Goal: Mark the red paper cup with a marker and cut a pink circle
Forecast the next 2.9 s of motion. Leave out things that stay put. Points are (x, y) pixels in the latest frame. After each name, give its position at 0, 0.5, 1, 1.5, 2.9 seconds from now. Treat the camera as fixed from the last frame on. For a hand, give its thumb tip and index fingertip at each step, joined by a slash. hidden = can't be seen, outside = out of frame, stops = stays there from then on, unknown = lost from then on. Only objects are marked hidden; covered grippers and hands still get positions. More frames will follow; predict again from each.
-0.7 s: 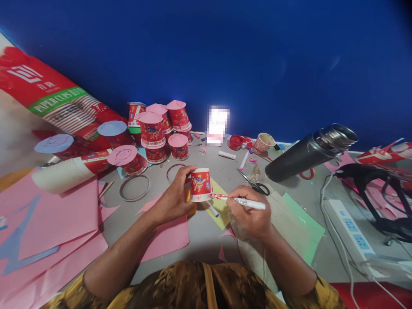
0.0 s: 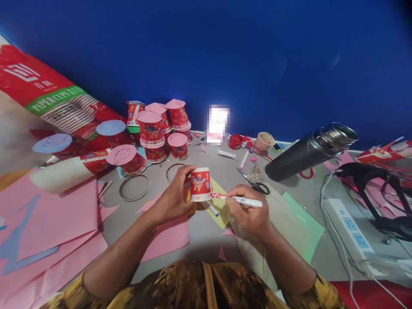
white marker with red tip: (238, 199) (237, 202) (239, 200) (241, 198) (241, 192)
left hand: (196, 197)/(198, 169) (194, 200)/(198, 169) (195, 198)/(197, 169) (197, 200)/(198, 170) (205, 203)/(201, 170)
right hand: (228, 197)/(227, 202) (227, 200)/(226, 205) (229, 198)/(230, 204) (232, 195)/(231, 200) (239, 192)/(227, 191)

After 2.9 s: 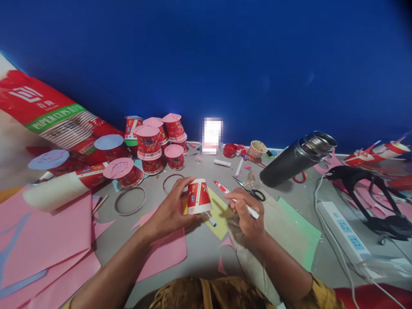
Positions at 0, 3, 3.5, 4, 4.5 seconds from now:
white marker with red tip: (236, 200) (236, 137) (237, 135) (243, 134) (237, 184)
right hand: (235, 200)/(223, 200) (234, 139)/(231, 140) (234, 135)/(233, 136) (241, 131)/(240, 136) (238, 179)/(234, 183)

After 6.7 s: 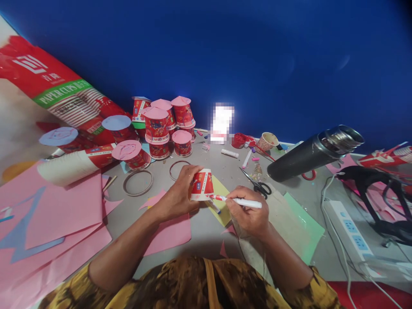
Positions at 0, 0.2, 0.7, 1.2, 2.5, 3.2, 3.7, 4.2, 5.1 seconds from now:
white marker with red tip: (236, 201) (236, 200) (238, 199) (237, 200) (237, 203) (245, 200) stops
right hand: (229, 197)/(227, 204) (228, 198)/(227, 203) (230, 196)/(228, 203) (230, 198)/(228, 205) (228, 200)/(227, 206) (237, 197)/(234, 203) stops

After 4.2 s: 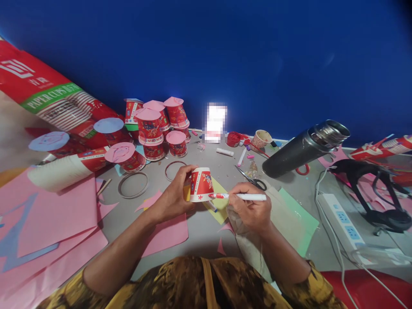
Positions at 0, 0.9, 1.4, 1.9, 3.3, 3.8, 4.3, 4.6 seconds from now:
white marker with red tip: (238, 197) (239, 195) (239, 197) (240, 196) (228, 194) (230, 197) (232, 206) (230, 206)
right hand: (229, 195)/(228, 200) (232, 193)/(230, 199) (231, 195)/(230, 201) (232, 194)/(231, 199) (220, 198)/(219, 198) (222, 200)/(217, 196) (221, 204)/(219, 205) (221, 202)/(218, 205)

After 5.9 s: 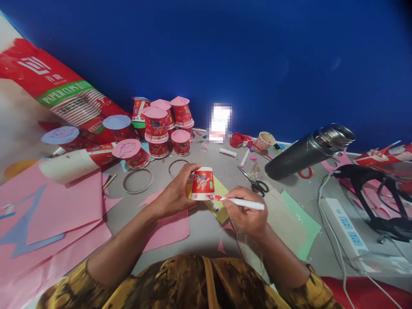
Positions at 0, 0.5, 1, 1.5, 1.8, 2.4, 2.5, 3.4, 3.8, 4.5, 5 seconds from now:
white marker with red tip: (235, 202) (234, 202) (234, 204) (237, 201) (235, 202) (239, 201) (238, 201) (247, 201) (245, 201) (243, 200) (252, 193)
right hand: (225, 198)/(224, 203) (224, 198)/(223, 203) (224, 200)/(223, 205) (227, 197)/(227, 204) (225, 199)/(225, 204) (228, 198)/(228, 203) (227, 198)/(227, 204) (235, 197)/(233, 201) (233, 197)/(231, 202) (231, 197)/(230, 202) (238, 192)/(237, 189)

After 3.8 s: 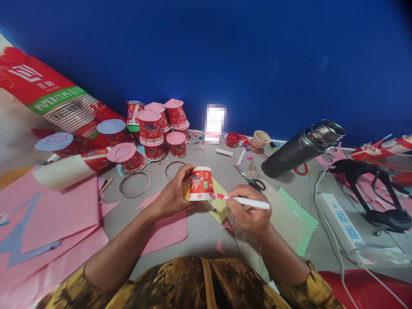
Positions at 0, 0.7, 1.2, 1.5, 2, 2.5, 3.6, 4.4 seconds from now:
white marker with red tip: (240, 200) (238, 199) (246, 191) (230, 197) (224, 204) (237, 202) stops
right hand: (228, 197)/(226, 201) (227, 197)/(226, 202) (233, 191)/(232, 188) (216, 198)/(217, 197) (215, 202)/(212, 200) (225, 201)/(221, 203) (223, 199)/(221, 203) (221, 199)/(222, 205)

